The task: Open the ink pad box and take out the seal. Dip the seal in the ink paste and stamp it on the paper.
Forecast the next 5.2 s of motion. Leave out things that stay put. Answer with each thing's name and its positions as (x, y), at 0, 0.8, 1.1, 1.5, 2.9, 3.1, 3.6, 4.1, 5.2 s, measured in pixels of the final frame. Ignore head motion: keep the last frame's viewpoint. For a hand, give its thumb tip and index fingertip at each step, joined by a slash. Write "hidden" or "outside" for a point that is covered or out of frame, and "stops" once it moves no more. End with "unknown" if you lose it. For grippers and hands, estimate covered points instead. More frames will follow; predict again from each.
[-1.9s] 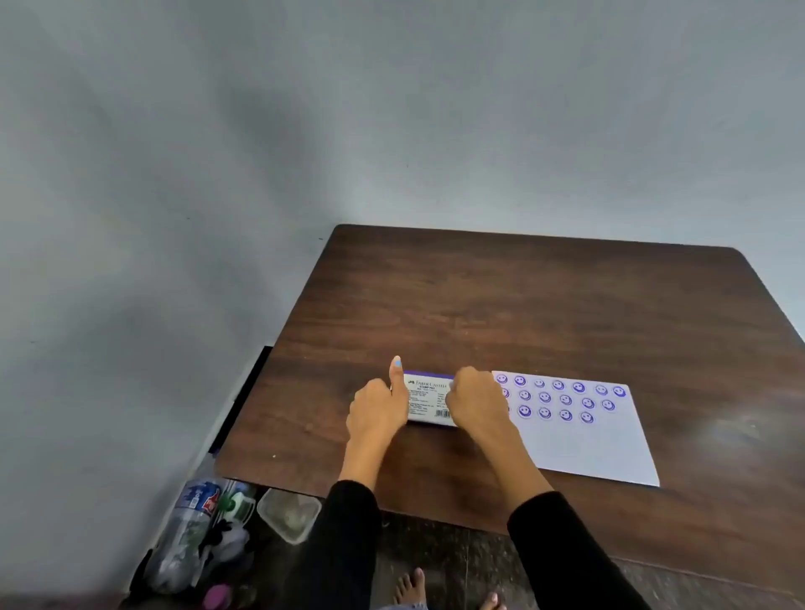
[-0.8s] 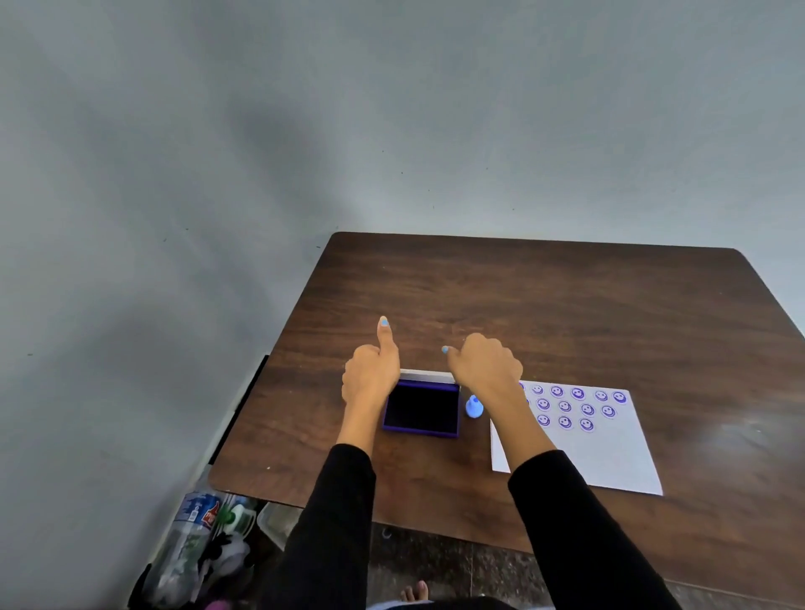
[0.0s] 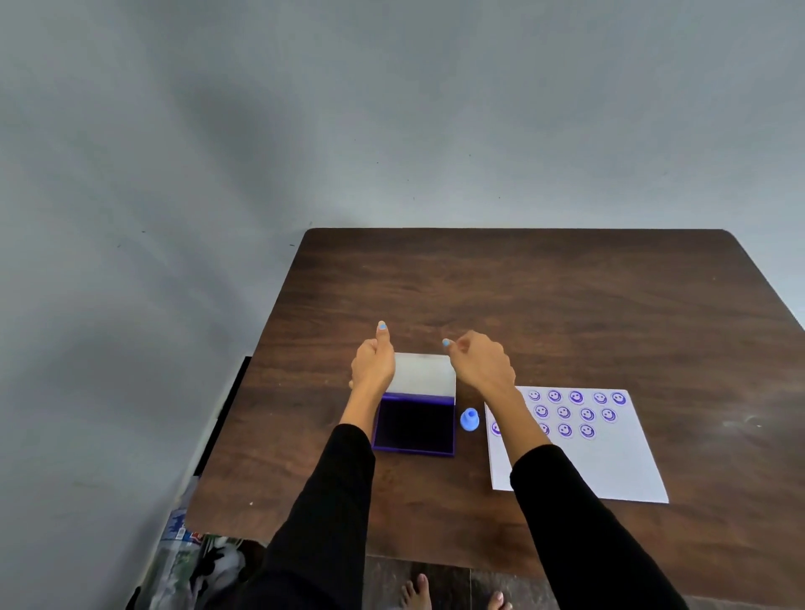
small blue seal stamp: (469, 418) (469, 405) (472, 396) (477, 393) (515, 357) (512, 361) (454, 378) (408, 414) (406, 420)
round blue seal cap: (469, 424) (466, 411) (468, 402) (468, 401) (478, 429) stops
left hand: (381, 323)/(393, 353) (466, 416)/(448, 384) (477, 402)/(463, 387) (480, 403)/(464, 387) (484, 429)/(457, 389) (462, 421)/(407, 383) (461, 461)/(369, 410) (437, 452)/(374, 412) (425, 447)/(373, 412)
right hand: (447, 339)/(456, 348) (470, 397)/(476, 398) (474, 389)/(481, 391) (481, 395)/(479, 381) (520, 362)/(512, 353) (519, 356)/(509, 355) (460, 378)/(453, 370) (410, 414)/(408, 394) (401, 417)/(407, 403)

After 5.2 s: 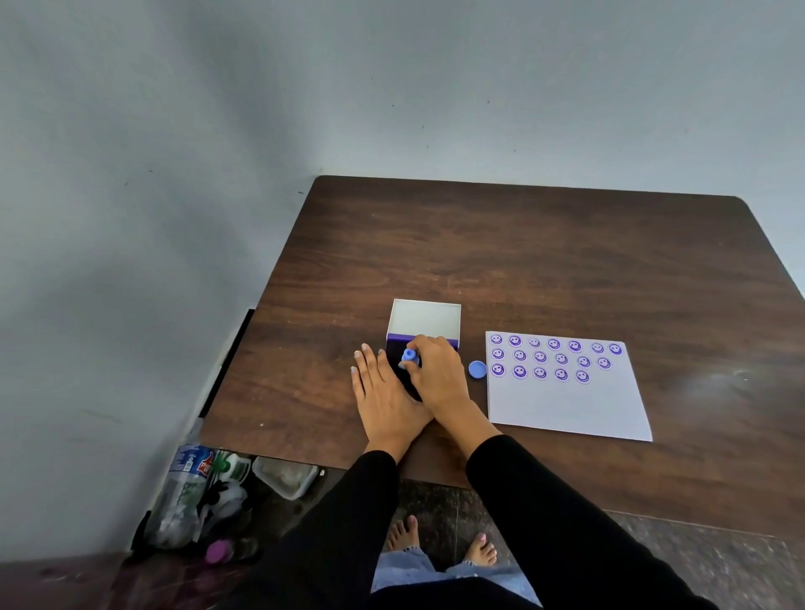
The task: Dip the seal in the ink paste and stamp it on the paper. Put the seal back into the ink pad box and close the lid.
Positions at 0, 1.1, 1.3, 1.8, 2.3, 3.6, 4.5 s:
small blue seal stamp: (409, 358) (638, 367) (640, 369) (622, 376) (609, 375) (700, 350) (636, 311)
left hand: (427, 382)/(377, 351) (542, 399)/(533, 359) (538, 402)/(525, 364) (520, 397)/(522, 364) (522, 392)/(513, 358) (526, 390)/(519, 354) (479, 372)/(476, 361)
right hand: (404, 355)/(411, 343) (645, 371)/(637, 370) (644, 372)/(635, 371) (616, 375)/(628, 368) (601, 377)/(612, 367) (707, 349)/(706, 349) (641, 306)/(636, 309)

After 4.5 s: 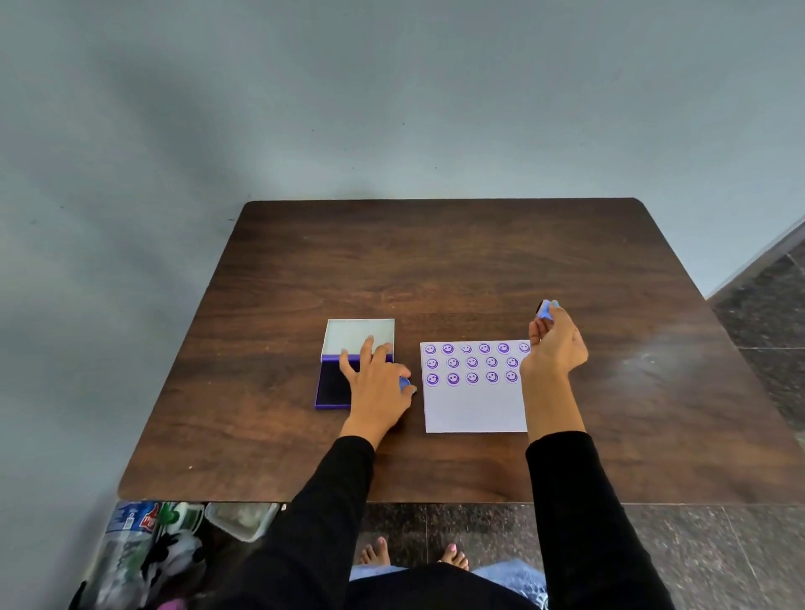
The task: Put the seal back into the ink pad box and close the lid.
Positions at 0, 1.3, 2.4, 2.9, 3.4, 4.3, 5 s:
purple ink pad box with white hinged lid: (356, 362) (356, 362) (356, 362) (356, 362) (356, 362) (348, 361) (348, 384)
small blue seal stamp: (546, 309) (400, 320) (396, 325) (411, 360) stops
round blue seal cap: (404, 382) (399, 334) (391, 329) (410, 367) stops
left hand: (413, 383)/(410, 372) (408, 325)/(397, 330) (397, 333)/(389, 321) (352, 341)/(349, 326) (317, 317)/(310, 321) (301, 289)/(306, 313) (282, 335)/(302, 377)
right hand: (549, 305)/(547, 308) (402, 315)/(401, 315) (395, 323)/(398, 320) (413, 364)/(409, 356) (405, 324)/(408, 313) (378, 295)/(386, 295) (392, 370)/(386, 376)

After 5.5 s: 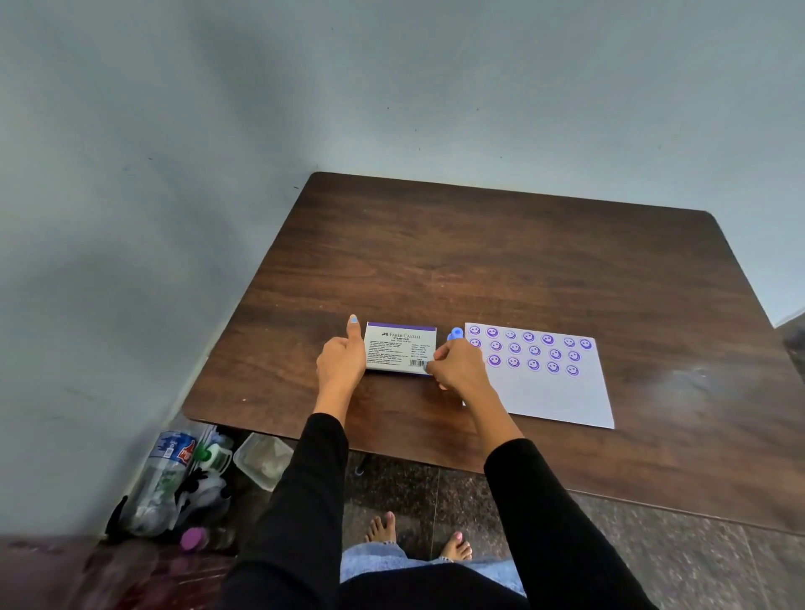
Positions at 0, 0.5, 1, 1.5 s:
left hand: (351, 314)/(360, 357) (348, 314)/(356, 351) (351, 312)/(360, 349) (367, 310)/(351, 332)
right hand: (431, 366)/(431, 369) (416, 364)/(424, 366) (449, 345)/(461, 327) (448, 342)/(446, 331)

